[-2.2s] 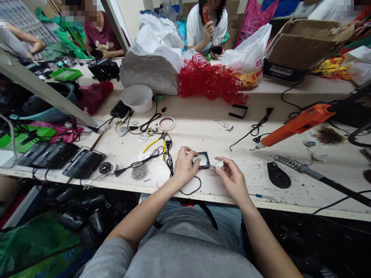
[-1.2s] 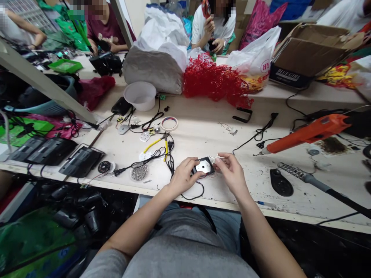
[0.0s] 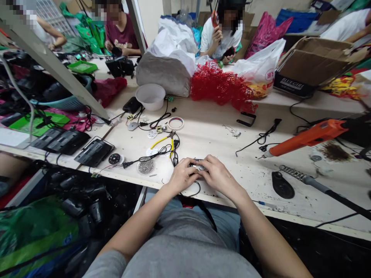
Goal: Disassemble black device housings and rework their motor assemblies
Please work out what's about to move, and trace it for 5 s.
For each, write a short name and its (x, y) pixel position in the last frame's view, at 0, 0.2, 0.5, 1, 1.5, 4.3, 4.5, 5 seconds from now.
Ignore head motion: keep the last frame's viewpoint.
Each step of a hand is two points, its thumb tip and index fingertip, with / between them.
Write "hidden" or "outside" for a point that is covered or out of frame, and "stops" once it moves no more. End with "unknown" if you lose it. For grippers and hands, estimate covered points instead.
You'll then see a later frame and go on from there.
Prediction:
orange electric screwdriver: (309, 137) (309, 137) (309, 137) (309, 137) (309, 137) (274, 179) (265, 157) (244, 150)
left hand: (200, 172)/(199, 174) (200, 173)/(200, 173) (199, 173)/(199, 175) (146, 166)/(146, 165) (145, 161)/(145, 163) (184, 158)/(187, 159) (196, 171)/(199, 170) (200, 173)/(202, 171)
right hand: (202, 169)/(195, 164) (201, 167)/(200, 167) (197, 162)/(203, 166) (216, 162)/(215, 170) (284, 142)/(310, 137) (252, 168)/(267, 161) (227, 147)/(236, 144) (216, 146)/(224, 142)

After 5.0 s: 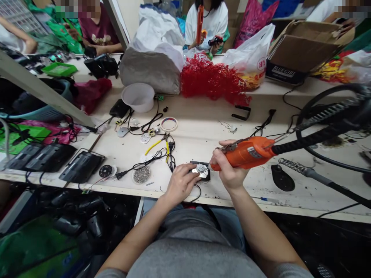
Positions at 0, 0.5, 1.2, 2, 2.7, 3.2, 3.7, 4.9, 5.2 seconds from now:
orange electric screwdriver: (245, 154) (236, 152) (283, 183) (235, 153) (224, 147) (216, 149) (261, 156) (276, 146) (283, 149)
white round mounting plate: (201, 171) (201, 171) (201, 170) (201, 171) (201, 172) (198, 172) (200, 171) (188, 160) (189, 161)
left hand: (199, 177)/(201, 174) (199, 176)/(199, 175) (198, 180)/(201, 179) (195, 175)/(195, 161) (195, 174)/(197, 164) (196, 174)/(197, 164) (200, 175)/(199, 160) (187, 159)/(188, 151) (186, 163)/(188, 152)
right hand: (214, 150)/(222, 145) (206, 151)/(213, 149) (228, 174)/(234, 164) (199, 152)/(206, 146) (194, 149)/(200, 143) (187, 153)/(195, 149) (222, 152)/(229, 148) (251, 139)/(265, 139) (260, 141)/(281, 147)

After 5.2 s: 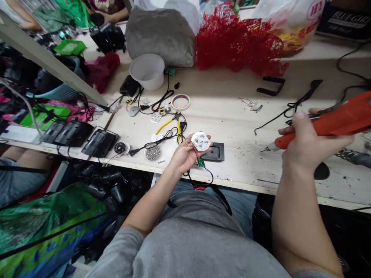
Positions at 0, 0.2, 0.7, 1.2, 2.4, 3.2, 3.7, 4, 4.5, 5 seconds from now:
orange electric screwdriver: (330, 124) (329, 117) (329, 114) (334, 116) (307, 115) (286, 130) (268, 130) (269, 127) (252, 121) (235, 121)
white round mounting plate: (201, 141) (201, 143) (200, 144) (217, 149) (213, 150) (214, 150) (214, 151) (215, 150) (209, 149) (208, 150)
left hand: (198, 142)/(200, 131) (199, 144)/(201, 133) (198, 145)/(200, 132) (213, 149)/(217, 144) (212, 152)/(217, 144) (218, 155)/(219, 146) (219, 153)/(218, 147) (221, 152)/(217, 147) (216, 153)/(214, 142) (216, 153)/(212, 145)
right hand: (295, 116)/(326, 122) (286, 114)/(314, 118) (282, 114)/(326, 110) (283, 119)/(312, 115) (334, 133)/(270, 107) (318, 139)/(255, 117) (294, 141)/(244, 127) (294, 135)/(240, 123) (287, 125)/(228, 116) (262, 125)/(216, 121)

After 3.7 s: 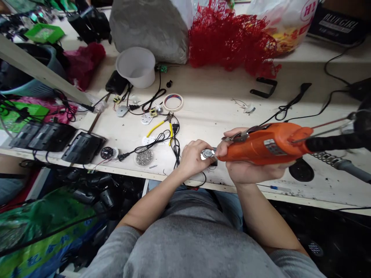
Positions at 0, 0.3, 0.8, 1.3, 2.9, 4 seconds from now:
orange electric screwdriver: (264, 145) (265, 142) (248, 137) (230, 135) (256, 130) (234, 137)
right hand: (290, 160)/(238, 139) (291, 154)/(235, 134) (286, 147)/(222, 129) (258, 143)/(209, 131) (313, 131)/(228, 126) (291, 137)/(218, 127)

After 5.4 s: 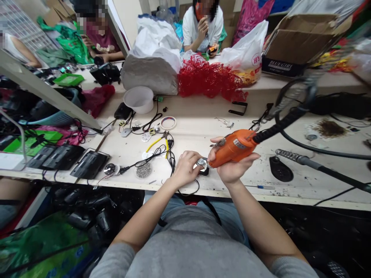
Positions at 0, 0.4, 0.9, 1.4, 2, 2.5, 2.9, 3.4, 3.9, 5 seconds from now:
orange electric screwdriver: (233, 148) (229, 144) (221, 146) (225, 148) (223, 143) (211, 140) (209, 142) (203, 137) (207, 138) (222, 145)
right hand: (261, 151)/(212, 143) (255, 145)/(210, 141) (239, 146)/(208, 143) (242, 153)/(207, 145) (241, 144)/(208, 140) (230, 138)/(195, 137) (224, 141)/(194, 141) (220, 136)/(189, 138) (225, 137)/(191, 137) (240, 145)/(206, 142)

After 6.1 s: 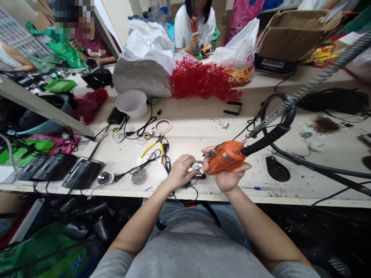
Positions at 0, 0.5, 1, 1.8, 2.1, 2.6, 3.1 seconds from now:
orange electric screwdriver: (225, 158) (222, 156) (217, 153) (225, 149) (225, 145) (220, 145) (224, 141)
right hand: (247, 165)/(206, 152) (246, 163)/(203, 151) (236, 159)/(198, 149) (254, 153)/(207, 145) (252, 148)/(208, 141) (240, 144)/(203, 143) (250, 143)/(206, 140)

